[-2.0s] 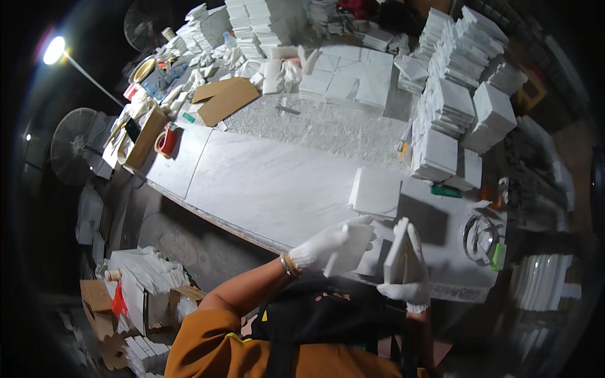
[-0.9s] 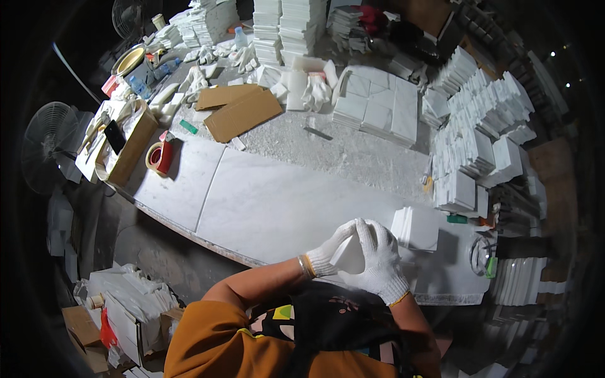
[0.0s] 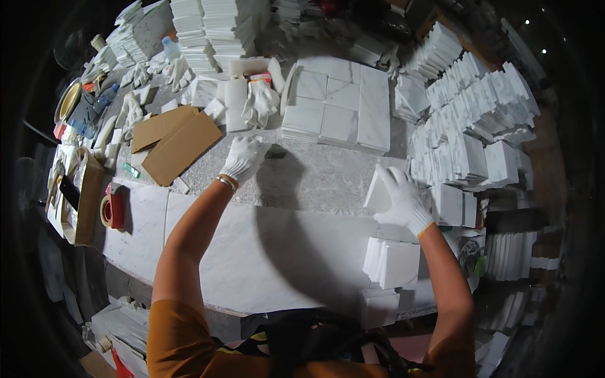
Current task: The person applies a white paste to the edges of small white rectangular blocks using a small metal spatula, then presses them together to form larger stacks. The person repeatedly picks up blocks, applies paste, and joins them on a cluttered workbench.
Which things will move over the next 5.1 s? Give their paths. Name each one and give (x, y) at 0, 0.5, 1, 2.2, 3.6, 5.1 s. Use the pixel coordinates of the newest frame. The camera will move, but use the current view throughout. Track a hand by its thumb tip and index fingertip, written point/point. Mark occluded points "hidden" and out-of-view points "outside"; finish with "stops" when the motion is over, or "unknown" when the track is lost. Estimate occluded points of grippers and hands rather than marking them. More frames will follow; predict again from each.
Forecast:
small white square marble tile: (378, 192) (360, 173) (362, 174) (365, 169) stops
small flat metal spatula: (273, 154) (221, 159) (215, 159) stops
left hand: (261, 157)/(266, 145) (214, 165)/(217, 151) (336, 187)/(328, 167) (348, 186)/(341, 177) (335, 279)/(338, 259) (330, 219)/(326, 204)
right hand: (380, 214)/(380, 166) (365, 191)/(355, 153) (367, 195)/(361, 155) (376, 193)/(377, 173) (401, 275)/(399, 230) (432, 277)/(435, 263)

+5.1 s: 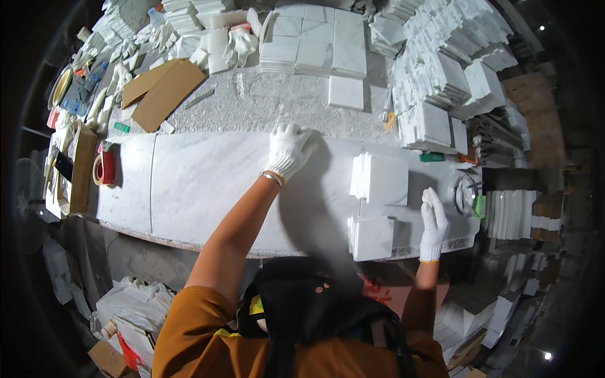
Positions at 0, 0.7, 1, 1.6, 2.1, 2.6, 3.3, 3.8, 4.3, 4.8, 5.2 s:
small white square marble tile: (389, 180) (389, 180) (389, 180) (389, 180) (389, 180) (389, 180) (389, 180) (385, 179) (442, 225) (424, 261) (387, 247)
small white square marble tile: (373, 238) (373, 238) (373, 238) (373, 238) (373, 238) (373, 238) (373, 238) (373, 238) (373, 238) (384, 247) (371, 239)
left hand: (314, 147)/(309, 133) (315, 149)/(311, 134) (315, 148)/(309, 133) (321, 153)/(316, 140) (321, 149)/(315, 137) (319, 149)/(316, 137) (332, 193)/(328, 177) (326, 203)/(323, 188) (358, 258)/(370, 222) (374, 264)/(399, 228) (372, 233)/(386, 227)
right hand: (428, 204)/(430, 190) (368, 145)/(355, 142) (370, 144)/(355, 141) (373, 146)/(366, 144) (376, 143)/(367, 141) (384, 143)/(378, 128) (391, 214)/(392, 161) (386, 204)/(379, 154) (425, 254)/(444, 201) (401, 285)/(434, 244) (360, 276)/(411, 223)

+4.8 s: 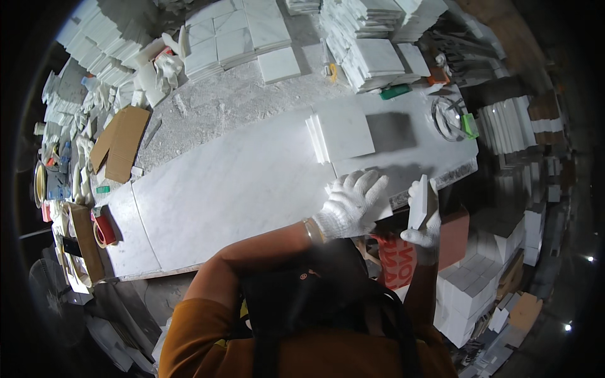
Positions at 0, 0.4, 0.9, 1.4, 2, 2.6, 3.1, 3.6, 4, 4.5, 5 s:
small white square marble tile: (422, 202) (367, 202) (332, 194) (318, 104) (292, 93) stops
small white square marble tile: (372, 201) (345, 199) (322, 192) hidden hidden hidden hidden hidden hidden hidden hidden
left hand: (370, 222)/(381, 176) (340, 193)/(362, 181) (320, 188)/(346, 180) (285, 113)/(296, 100) (282, 101)/(280, 105) (282, 106)/(278, 112) (274, 107)/(269, 108) (284, 112)/(276, 109) (253, 80)/(250, 86) (254, 69)/(249, 78) (254, 69)/(246, 82)
right hand: (405, 235)/(428, 180) (353, 240)/(383, 168) (329, 229)/(341, 164) (335, 118)/(331, 100) (306, 91)/(311, 93) (306, 94)/(311, 96) (302, 92)/(313, 95) (307, 95)/(321, 96) (296, 58)/(307, 52) (291, 58)/(309, 56) (290, 58)/(309, 57)

